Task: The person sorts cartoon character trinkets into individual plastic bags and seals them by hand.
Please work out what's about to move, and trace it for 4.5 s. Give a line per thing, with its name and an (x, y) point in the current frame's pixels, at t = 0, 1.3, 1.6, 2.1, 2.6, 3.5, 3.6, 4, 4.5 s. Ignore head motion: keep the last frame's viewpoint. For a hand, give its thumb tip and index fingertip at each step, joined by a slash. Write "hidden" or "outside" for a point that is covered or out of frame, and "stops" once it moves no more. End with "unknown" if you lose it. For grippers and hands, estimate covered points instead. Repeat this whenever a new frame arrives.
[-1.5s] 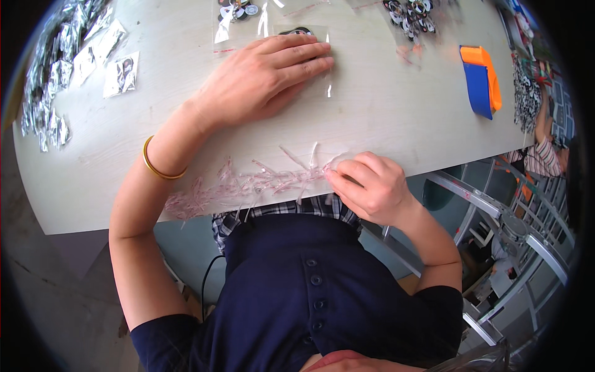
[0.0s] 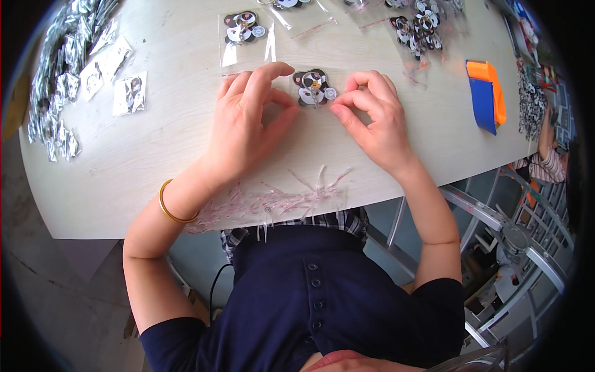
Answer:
panda keychain in clear bag: (314, 87) (313, 84) (315, 84) (240, 86) (176, 96) (143, 72) stops
panda keychain in clear bag: (244, 32) (244, 32) (244, 32) (244, 32) (244, 32) (277, 85) (276, 84) (278, 83) (273, 81)
thin pink adhesive liner strip: hidden (249, 73) (249, 73) (249, 73) (249, 73) (298, 118) (302, 180) (336, 191) hidden
left hand: (289, 111)/(291, 71) (305, 152)/(327, 104) unknown
right hand: (334, 108)/(342, 105) (336, 101)/(345, 101) (337, 100)/(349, 102) (374, 98)/(357, 69) (310, 90)/(271, 69) (310, 123)/(315, 121) (322, 169)/(322, 169) (357, 192)/(353, 190) (361, 135)/(359, 124)

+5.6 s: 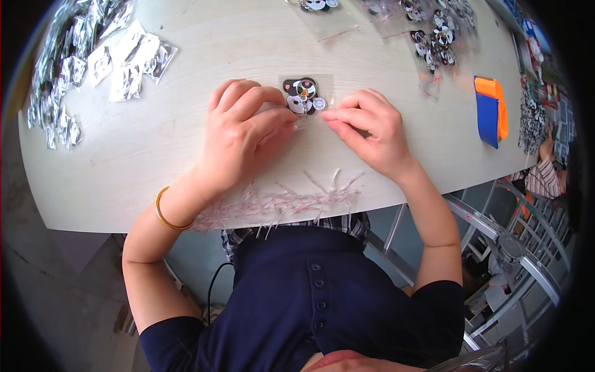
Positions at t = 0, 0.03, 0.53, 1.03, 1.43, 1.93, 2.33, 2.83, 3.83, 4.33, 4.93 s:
panda keychain in clear bag: (305, 96) (306, 96) (303, 97) (306, 96) (305, 94) (304, 95) (306, 95) (264, 70) (178, 37) stops
panda keychain in clear bag: (321, 7) (321, 7) (321, 7) (321, 7) (321, 7) (321, 7) (321, 7) (321, 7) (306, 89) (309, 86) (311, 95)
thin pink adhesive liner strip: (338, 34) (338, 34) (338, 34) (338, 34) (338, 34) (338, 34) (338, 34) (331, 68) (317, 132) (343, 199) hidden
left hand: (285, 129)/(290, 118) (284, 128)/(287, 118) (278, 120)/(273, 115) (277, 139)/(286, 110) (299, 167)/(319, 115) (300, 167)/(318, 116) (298, 161)/(317, 113) (293, 120)/(292, 65) (305, 104)/(334, 74) (303, 102)/(335, 72) (300, 160)/(310, 139)
right hand: (331, 124)/(328, 117) (331, 124)/(328, 117) (329, 113)/(331, 112) (328, 111)/(334, 115) (330, 113)/(335, 117) (330, 114)/(338, 118) (351, 114)/(344, 99) (341, 60)/(330, 33) (339, 121)/(342, 121) (357, 208)/(356, 206) (340, 139)/(343, 133)

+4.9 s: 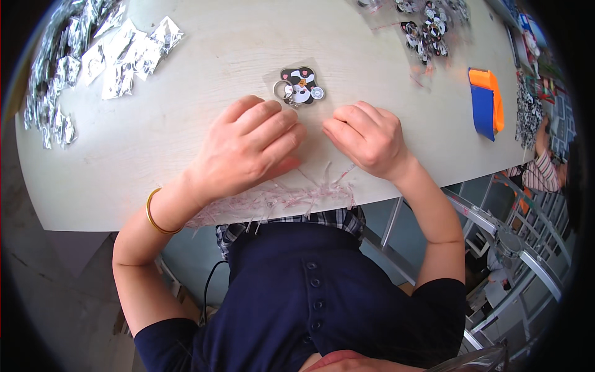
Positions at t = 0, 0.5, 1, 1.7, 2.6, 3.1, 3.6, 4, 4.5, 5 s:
panda keychain in clear bag: (299, 86) (302, 92) (304, 97) (303, 95) (303, 95) (297, 89) (165, 33) stops
panda keychain in clear bag: hidden hidden hidden hidden hidden hidden (330, 81) (321, 87) (323, 84) (319, 87)
thin pink adhesive liner strip: hidden hidden hidden hidden hidden hidden hidden (319, 130) (317, 201) hidden
left hand: (290, 154)/(299, 131) (284, 126)/(292, 117) (277, 122)/(274, 113) (289, 164)/(310, 118) (288, 158)/(311, 114) (299, 141)/(322, 92) (292, 110)/(331, 91) (300, 115)/(333, 92) (303, 112)/(336, 86) (300, 121)/(336, 96)
right hand: (331, 132)/(334, 125) (330, 134)/(327, 122) (326, 118)/(332, 121) (325, 119)/(334, 123) (351, 118)/(330, 97) (359, 82)/(348, 62) (305, 149)/(301, 122) (338, 131)/(340, 127) (331, 202)/(337, 204) (345, 146)/(349, 130)

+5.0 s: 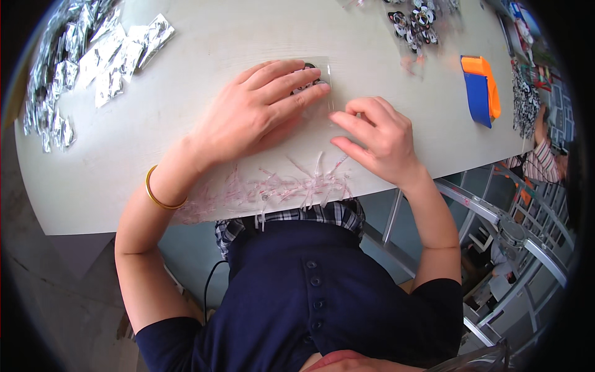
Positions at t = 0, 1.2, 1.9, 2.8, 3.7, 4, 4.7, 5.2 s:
panda keychain in clear bag: (309, 80) (315, 89) (313, 88) (313, 87) (312, 84) (313, 81) (181, 25) (181, 25)
panda keychain in clear bag: hidden hidden hidden hidden hidden hidden (296, 54) (299, 70)
left hand: (292, 115)/(326, 87) (286, 123)/(297, 108) (287, 115)/(284, 107) (292, 149)/(315, 108) (287, 144)/(315, 104) (315, 129)/(335, 78) (280, 86)/(310, 58) (292, 102)/(316, 78)
right hand: (338, 138)/(341, 122) (342, 121)/(338, 110) (332, 110)/(339, 110) (335, 107)/(343, 112) (357, 120)/(328, 89) (357, 121)/(331, 97) (305, 138)/(303, 106) (330, 104)/(332, 99)

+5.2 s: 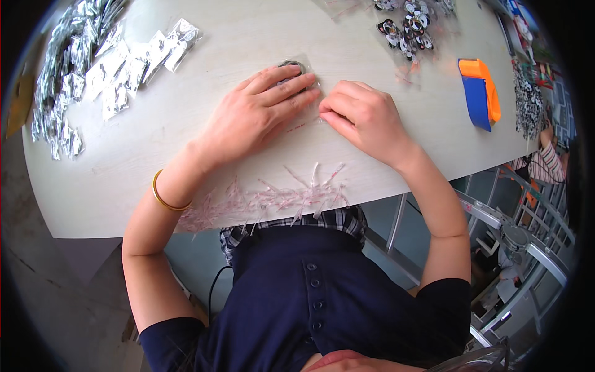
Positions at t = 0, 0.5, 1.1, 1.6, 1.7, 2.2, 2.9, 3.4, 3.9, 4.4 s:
panda keychain in clear bag: (295, 82) (298, 82) (295, 78) (295, 78) (296, 80) (298, 96) stops
thin pink adhesive liner strip: (303, 125) (330, 118) (336, 191) (334, 197) hidden hidden hidden hidden hidden hidden
left hand: (290, 113)/(311, 90) (287, 110)/(317, 89) (290, 106)/(316, 86) (285, 104)/(314, 83) (286, 107)/(316, 86) (288, 151)/(299, 128) (274, 123)/(271, 116) (284, 160)/(309, 124) unknown
right hand: (326, 115)/(328, 110) (348, 136)/(352, 132) (343, 192)/(347, 191) (343, 213)/(341, 201) (351, 179)/(353, 162) (324, 140)/(328, 130) (318, 115)/(325, 115) (320, 113)/(328, 116) (320, 113)/(331, 117) (345, 110)/(332, 93)

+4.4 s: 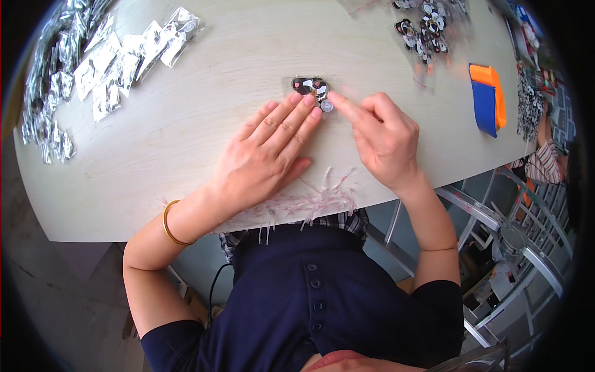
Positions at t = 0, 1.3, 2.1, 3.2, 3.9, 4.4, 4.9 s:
panda keychain in clear bag: (311, 95) (192, 37) stops
panda keychain in clear bag: hidden (299, 79) (309, 80) (305, 90) (314, 94) (311, 93) (316, 95)
thin pink adhesive liner strip: hidden (321, 116) (306, 217) hidden hidden hidden hidden
left hand: (300, 160)/(318, 108) (296, 112)/(321, 80) (300, 111)/(331, 82) (296, 155)/(310, 127) (292, 137)/(298, 126) (284, 116)/(288, 93) (282, 113)/(285, 86)
right hand: (356, 112)/(344, 94) (344, 126)/(343, 113) (323, 208)/(322, 208) (343, 128)/(337, 107) (345, 130)/(335, 113) (346, 113)/(343, 107) (337, 115)/(342, 114)

